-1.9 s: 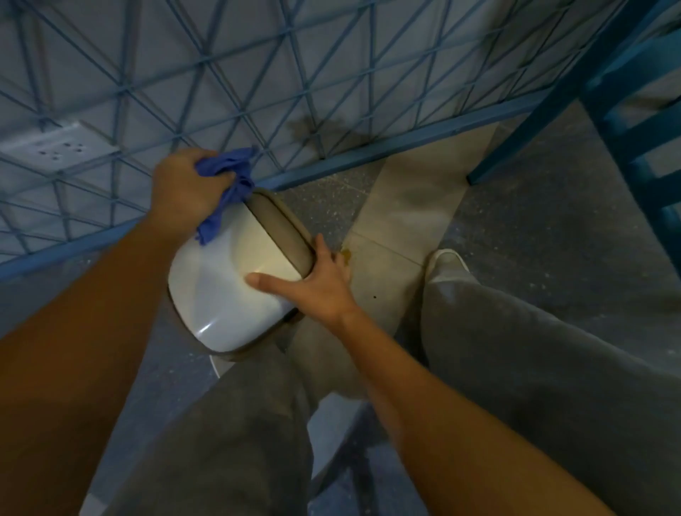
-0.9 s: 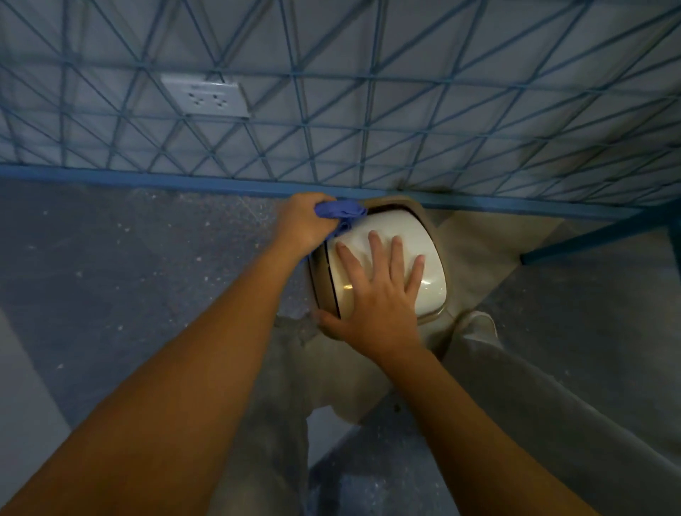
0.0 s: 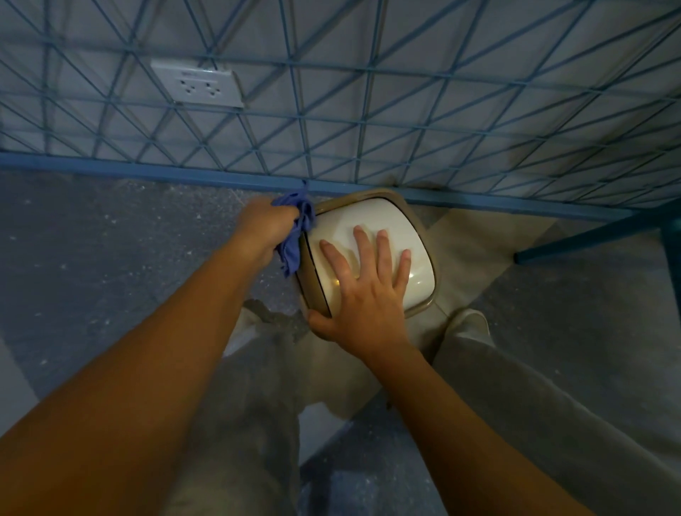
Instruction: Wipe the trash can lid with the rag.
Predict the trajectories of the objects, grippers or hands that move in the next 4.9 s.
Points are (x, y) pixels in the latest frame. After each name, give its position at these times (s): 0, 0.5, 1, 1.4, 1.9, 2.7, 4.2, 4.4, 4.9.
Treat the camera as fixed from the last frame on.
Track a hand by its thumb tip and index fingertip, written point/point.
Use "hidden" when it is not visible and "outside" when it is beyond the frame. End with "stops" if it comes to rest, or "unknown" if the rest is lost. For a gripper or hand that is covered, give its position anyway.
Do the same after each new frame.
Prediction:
blue rag: (296, 226) (324, 202) (298, 262) (340, 290) (386, 292) (432, 277) (411, 322) (405, 325) (368, 320)
brown trash can with white swing lid: (367, 260) (364, 257) (372, 237) (364, 212) (378, 204) (376, 207) (370, 224) stops
left hand: (292, 216)/(295, 219) (311, 201)/(313, 208) (291, 255)/(286, 261) (341, 281)/(332, 286) (391, 276)/(392, 279) (433, 250)/(457, 172) (400, 273)/(438, 179) stops
right hand: (309, 312)/(333, 241) (308, 313)/(328, 242) (394, 285)/(365, 236) (417, 223)/(377, 183) (439, 246)/(468, 229) (437, 238)/(445, 241) (401, 286)/(423, 283) (400, 288)/(422, 289) (393, 295)/(409, 305)

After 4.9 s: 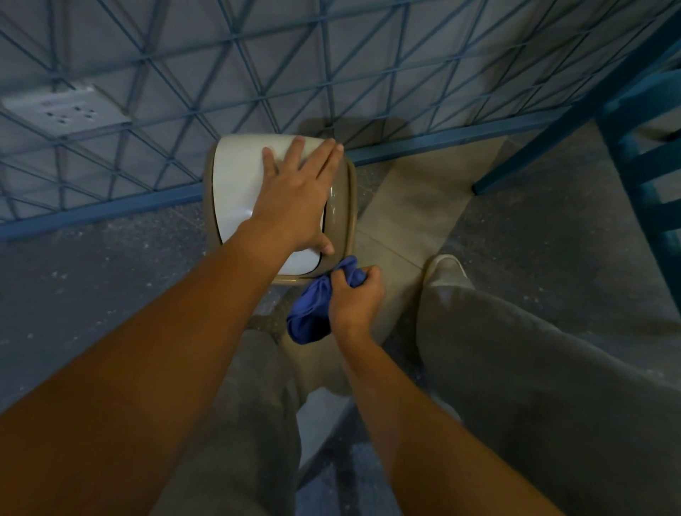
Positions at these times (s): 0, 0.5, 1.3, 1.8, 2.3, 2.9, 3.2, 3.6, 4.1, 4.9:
blue rag: (317, 304) (280, 309) (373, 258) (369, 172) (391, 229) (382, 260) (376, 241) (363, 213) (354, 210) (172, 216)
brown trash can with white swing lid: (280, 207) (280, 207) (280, 207) (277, 210) (278, 232) (280, 233) (271, 234) stops
left hand: (333, 248)/(338, 138) (336, 248)/(336, 138) (337, 247)/(334, 139) (337, 249)/(336, 142) (312, 278)/(350, 199) (349, 257)/(322, 194) (345, 254)/(319, 194) (344, 253)/(319, 194) (367, 214)/(339, 159) (148, 196)/(164, 188)
right hand: (339, 270)/(352, 278) (307, 280)/(314, 287) (349, 225)/(361, 222) (337, 140)/(339, 117) (374, 196)/(377, 203) (360, 238)/(364, 225) (354, 221)/(352, 205) (330, 196)/(330, 175) (346, 167)/(366, 158) (261, 228)/(340, 175)

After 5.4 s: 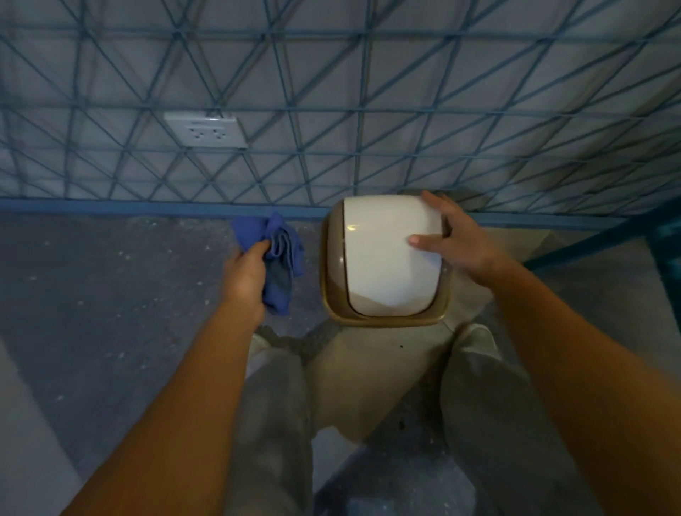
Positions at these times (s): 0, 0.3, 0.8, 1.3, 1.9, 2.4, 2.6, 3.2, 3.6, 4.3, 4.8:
blue rag: (275, 259) (291, 272) (302, 284) (327, 292) (325, 289) (316, 248) (323, 300) (347, 326) (322, 274) (329, 215) (324, 227)
left hand: (266, 240)/(270, 243) (284, 260)/(283, 249) (288, 263)/(293, 277) (323, 291)/(331, 291) (325, 278)/(325, 272) (319, 247)/(322, 247) (324, 295)/(326, 293) (349, 328)/(346, 331) (323, 282)/(320, 275) (317, 215)/(326, 211) (312, 232)/(317, 234)
right hand: (405, 239)/(422, 196) (390, 242)/(389, 197) (338, 245)/(339, 213) (345, 247)/(339, 214) (340, 257)/(339, 218) (337, 258)/(339, 217) (337, 256)/(338, 216) (338, 260)/(338, 220) (336, 266)/(339, 223) (335, 260)/(347, 206) (334, 261)/(349, 205)

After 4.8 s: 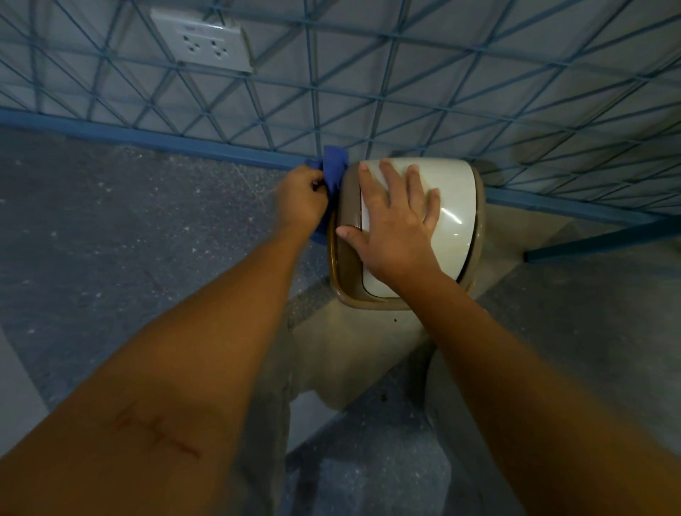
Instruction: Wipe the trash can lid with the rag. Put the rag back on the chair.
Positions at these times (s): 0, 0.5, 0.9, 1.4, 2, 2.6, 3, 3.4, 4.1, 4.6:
blue rag: (331, 181) (350, 160) (327, 196) (328, 286) (387, 325) (598, 394) hidden hidden outside outside
left hand: (316, 184)/(322, 188) (330, 174)/(338, 176) (314, 219)/(323, 222) (312, 268)/(317, 268) (337, 246)/(380, 247) (517, 292)/(464, 250) outside outside outside outside
right hand: (340, 221)/(366, 155) (340, 224)/(367, 158) (339, 223)/(367, 157) (341, 222)/(371, 160) (405, 266)/(381, 245) (594, 302)/(547, 276) outside unknown

